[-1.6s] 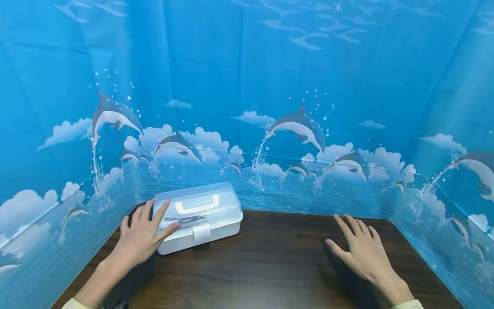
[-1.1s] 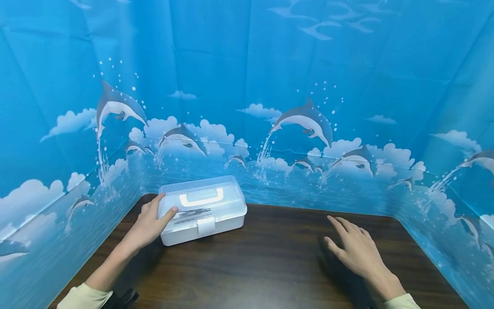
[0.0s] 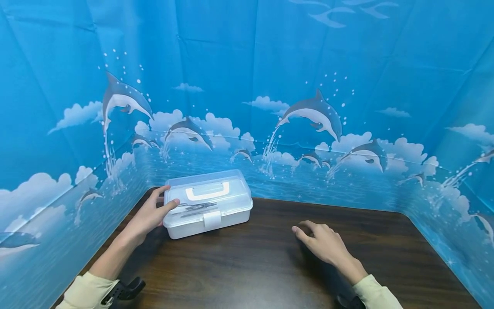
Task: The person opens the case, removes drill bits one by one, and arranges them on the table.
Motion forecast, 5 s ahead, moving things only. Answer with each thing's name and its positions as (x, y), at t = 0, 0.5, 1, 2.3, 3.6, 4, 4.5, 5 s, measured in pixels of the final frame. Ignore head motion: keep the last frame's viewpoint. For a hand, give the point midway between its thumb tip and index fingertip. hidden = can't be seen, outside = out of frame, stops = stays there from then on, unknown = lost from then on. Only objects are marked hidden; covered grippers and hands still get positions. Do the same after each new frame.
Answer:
right hand: (289, 226) (262, 225) (236, 228) (207, 220) (205, 217) (204, 215) (207, 221) (209, 227)

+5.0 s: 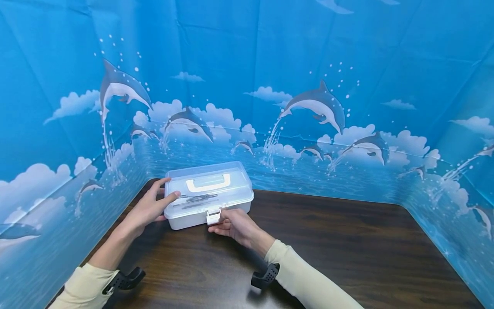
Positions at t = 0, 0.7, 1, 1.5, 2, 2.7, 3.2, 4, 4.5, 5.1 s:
white plastic case with clear lid: (208, 197) (208, 196) (208, 196) (208, 196) (208, 195) (209, 196) (207, 197) (210, 202) (215, 208) (211, 211)
left hand: (168, 185) (168, 184) (168, 185) (168, 185) (172, 192) (172, 196) (169, 194) (165, 183) (162, 178) (159, 174)
right hand: (211, 220) (212, 223) (215, 223) (239, 201) (235, 183) (235, 188) (237, 187) (242, 177) (252, 171) (250, 171)

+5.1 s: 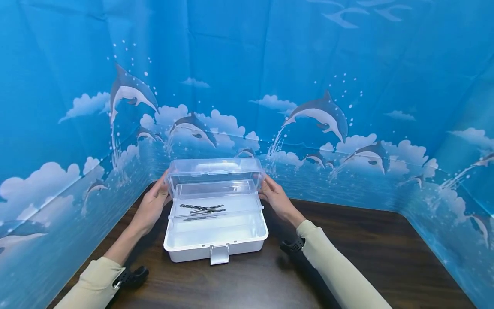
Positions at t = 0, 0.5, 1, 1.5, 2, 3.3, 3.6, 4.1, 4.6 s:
white plastic case with clear lid: (215, 214) (216, 220) (218, 227) (219, 233) stops
black and silver drill bit: (201, 208) (201, 208) (201, 208) (201, 208) (201, 208) (201, 208) (201, 208) (201, 208) (198, 194)
left hand: (163, 176) (164, 178) (164, 185) (166, 195) (167, 203) (171, 182) (178, 193) (179, 190) unknown
right hand: (254, 176) (253, 179) (251, 186) (250, 190) (248, 197) (238, 178) (216, 190) (210, 194) (209, 198)

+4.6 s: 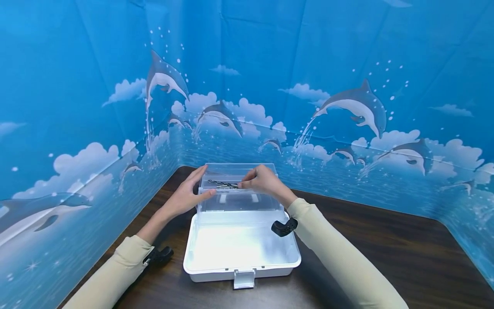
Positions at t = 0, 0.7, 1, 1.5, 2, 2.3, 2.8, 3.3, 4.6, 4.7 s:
black and silver drill bit: (228, 184) (229, 182) (230, 181) (244, 176) (272, 171) (293, 173) (308, 196) (307, 202) (301, 203) (301, 203)
right hand: (233, 187) (235, 182) (237, 181) (253, 177) (281, 173) (300, 178) (316, 198) (314, 203) (312, 204) (310, 201)

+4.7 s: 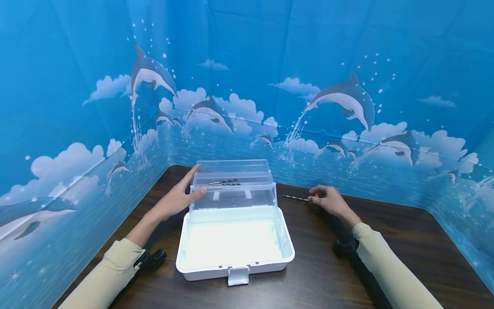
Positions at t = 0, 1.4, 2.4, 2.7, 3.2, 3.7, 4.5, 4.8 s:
thin black and silver drill bit: (225, 181) (225, 181) (225, 180) (225, 179) (228, 178) (234, 173) (257, 167) (273, 165)
right hand: (303, 196) (234, 178) (232, 184) (233, 183) (235, 178) (240, 173) (266, 168) (279, 169)

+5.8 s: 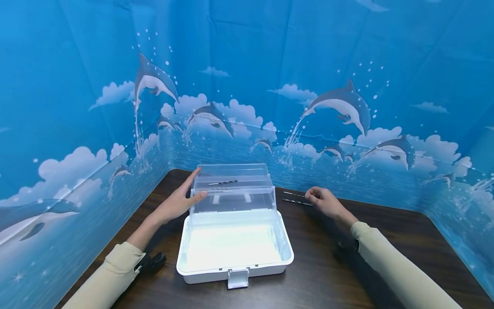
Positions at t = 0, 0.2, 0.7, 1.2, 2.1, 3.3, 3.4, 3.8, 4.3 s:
thin black and silver drill bit: (296, 195) (295, 200) (295, 203) (295, 204) (297, 205) (293, 207) stops
right hand: (301, 197) (300, 201) (300, 205) (299, 206) (301, 206) (260, 178) (254, 177) (239, 183) (233, 189)

